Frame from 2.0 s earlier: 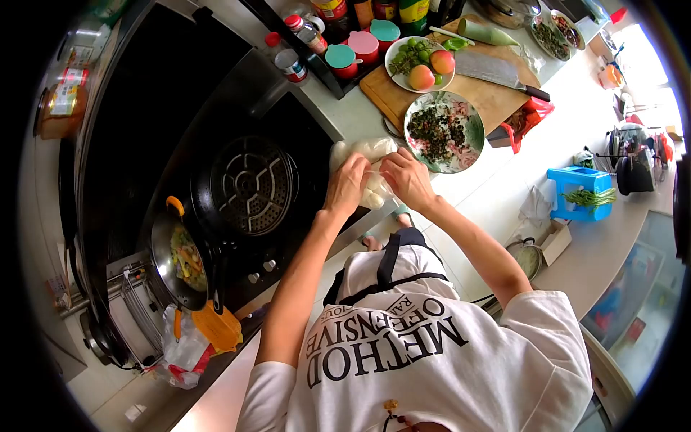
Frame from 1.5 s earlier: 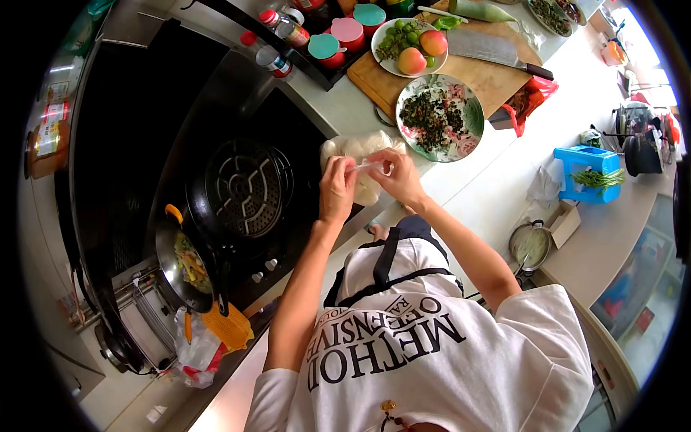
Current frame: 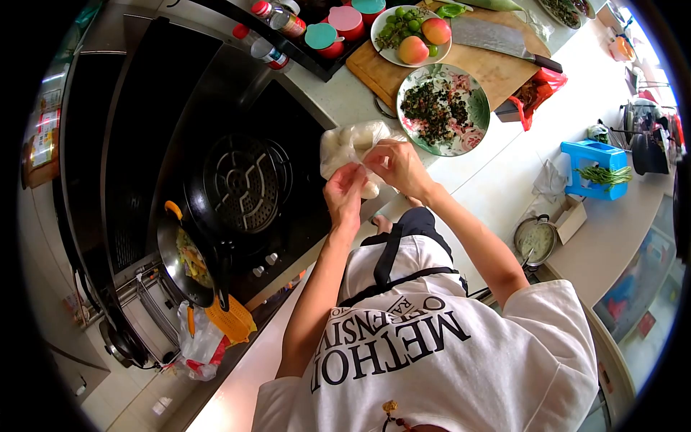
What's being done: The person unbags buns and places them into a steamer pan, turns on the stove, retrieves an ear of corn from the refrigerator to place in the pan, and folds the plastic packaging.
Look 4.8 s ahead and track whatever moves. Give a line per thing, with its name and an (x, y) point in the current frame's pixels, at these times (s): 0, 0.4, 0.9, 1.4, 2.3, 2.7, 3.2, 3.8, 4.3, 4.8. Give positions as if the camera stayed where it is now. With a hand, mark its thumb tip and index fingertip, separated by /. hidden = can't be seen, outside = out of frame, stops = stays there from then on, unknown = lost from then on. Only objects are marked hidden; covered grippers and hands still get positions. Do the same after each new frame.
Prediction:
clear plastic bag: (357, 150) (355, 150) (359, 145) (363, 147) (366, 142) (368, 138) (369, 138) (369, 140) (368, 141) (367, 147)
left hand: (361, 168)/(359, 164) (361, 168)/(358, 164) (358, 161)/(357, 156) (352, 163)/(350, 160) (359, 164)/(357, 158) (359, 161)/(360, 156) (359, 161)/(360, 156) (360, 162)/(358, 157) (356, 162)/(355, 157) (352, 162)/(350, 154)

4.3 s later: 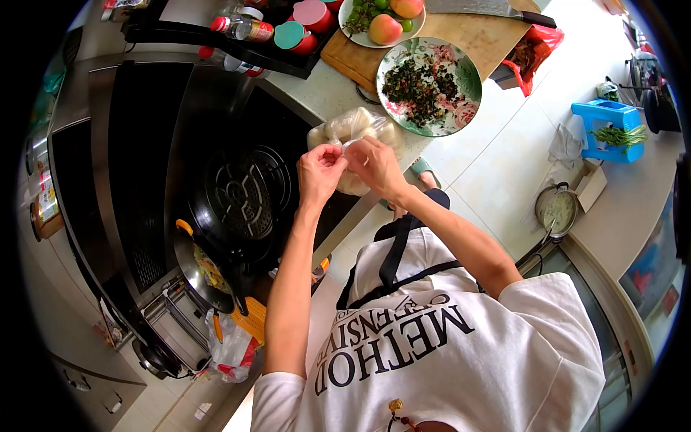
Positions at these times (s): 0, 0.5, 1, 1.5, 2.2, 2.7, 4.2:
cleaver with dark handle: (480, 5) (480, 5) (480, 5) (480, 5) (480, 5) (480, 5) (502, 16)
right hand: (350, 159)/(352, 154) (361, 153)/(361, 146) (359, 161)/(361, 158) (352, 160)/(356, 156) (351, 154)/(353, 154) (352, 161)/(361, 151) (548, 61)/(537, 35)

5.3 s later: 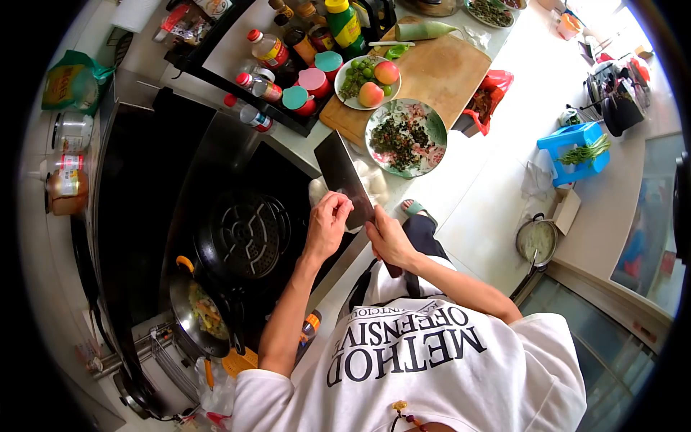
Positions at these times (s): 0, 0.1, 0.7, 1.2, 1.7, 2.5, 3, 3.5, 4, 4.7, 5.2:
clear plastic bag: (370, 186) (365, 183) (352, 191) (351, 194) (343, 205) (340, 203) (349, 200) (323, 209) (236, 227) (225, 236) (217, 239)
batch of white buns: (367, 184) (367, 184) (367, 184) (367, 184) (367, 184) (336, 205) (347, 201) (322, 210) (237, 233) (231, 238) (228, 242)
cleaver with dark handle: (347, 184) (337, 177) (464, 73) (438, 63) stops
left hand: (348, 200)/(348, 205) (334, 196)/(335, 200) (325, 208)/(308, 204) (325, 213)/(324, 202) (319, 211)/(315, 206) (320, 225)/(309, 217) (319, 217)/(318, 222) (295, 253)/(299, 235) (242, 266)/(248, 255) (232, 276)/(244, 249) (226, 263)/(235, 259)
right hand: (366, 223)/(375, 224) (356, 216)/(365, 216) (484, 112)/(476, 92) (476, 71)/(462, 57) (331, 190)/(326, 184) (364, 185)/(365, 178) (368, 194)/(381, 192) (354, 180)/(347, 179) (215, 197)/(217, 195) (216, 216)/(212, 193) (196, 217)/(203, 202)

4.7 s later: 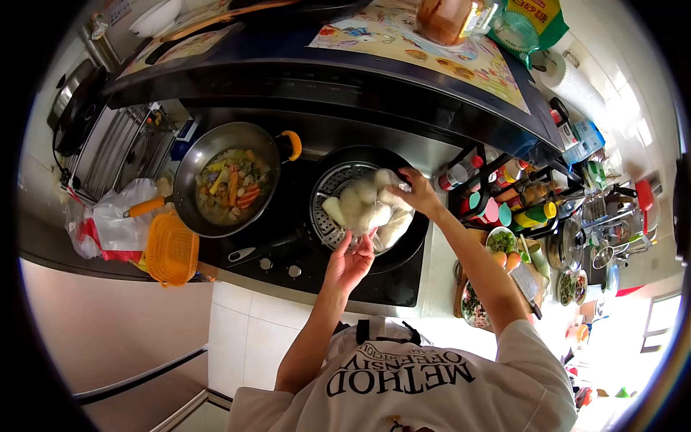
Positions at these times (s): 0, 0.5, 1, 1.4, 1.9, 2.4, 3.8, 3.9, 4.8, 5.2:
clear plastic bag: (374, 204) (378, 202) (364, 169) (447, 193) (462, 289) (462, 227) (455, 307) (462, 324) hidden hidden
left hand: (343, 230)/(369, 229) (356, 220)/(358, 225) (316, 198)/(317, 190) (355, 199)/(333, 181) (360, 202)/(341, 187) (383, 207)/(387, 188) (430, 307)/(437, 303) (444, 317)/(456, 317) (402, 379)/(397, 372) (318, 410)/(312, 401)
right hand: (388, 187)/(401, 171) (393, 171)/(412, 177) (392, 131)/(391, 149) (500, 190)/(485, 199) (479, 287)/(483, 278) (420, 209)/(418, 195) (456, 321)/(475, 302) (463, 338)/(477, 319) (494, 323)/(495, 319) (483, 343)/(488, 340)

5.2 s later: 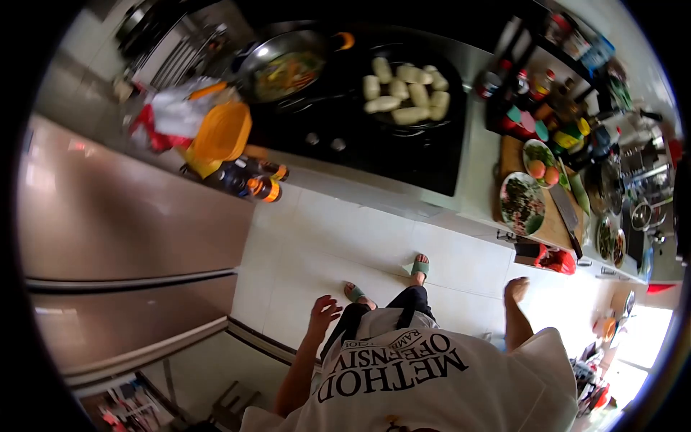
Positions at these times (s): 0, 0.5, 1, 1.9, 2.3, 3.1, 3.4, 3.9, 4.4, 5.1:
silver stove knob: (338, 144) (338, 144) (352, 143) (346, 141) (348, 142) (347, 140) (349, 140) (332, 145) (332, 145) hidden
glossy brown refrigerator door: (130, 211) (130, 211) (130, 211) (130, 211) (130, 211) (130, 211) (130, 211) (130, 211) (101, 245) (209, 147)
left hand: (334, 305)/(330, 295) (186, 322)/(182, 318) (140, 313)/(134, 307) (131, 287)/(125, 277) (135, 291)/(130, 279) (134, 294)/(131, 285) (136, 292)/(126, 294) (133, 286)/(129, 287) (146, 281)/(139, 278) (188, 328)/(187, 315)
right hand: (520, 278)/(526, 276) (341, 165)/(354, 170) (343, 140)/(357, 145) (343, 144)/(350, 139) (345, 145)/(352, 141) (342, 141)/(354, 139) (343, 141)/(355, 139) (314, 164)/(323, 154) (228, 297)/(229, 291) (204, 238)/(209, 230)

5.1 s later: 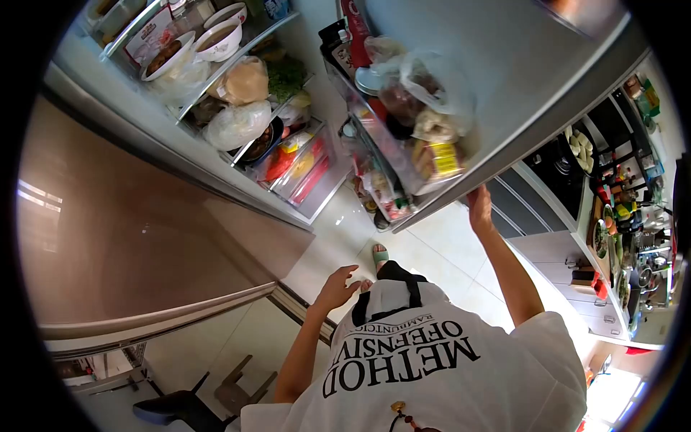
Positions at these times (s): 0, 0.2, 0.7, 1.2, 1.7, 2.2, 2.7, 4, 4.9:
glossy brown refrigerator door: (486, 103) (491, 99) (482, 101) (408, 129) stops
left hand: (360, 284)/(357, 267) (356, 273)/(352, 259) (337, 183)/(337, 179) (306, 123)/(303, 122) (289, 109)/(293, 113) (281, 104)/(290, 103) (276, 98)/(283, 97) (274, 98)/(280, 92) (293, 108)/(297, 111)
right hand: (482, 179)/(468, 173) (494, 167)/(489, 159) (499, 167)/(499, 163) (351, 185)/(351, 181) (303, 108)/(310, 104) (290, 105)/(296, 98) (298, 102)/(300, 98) (301, 101)/(305, 97) (348, 153)/(353, 150)

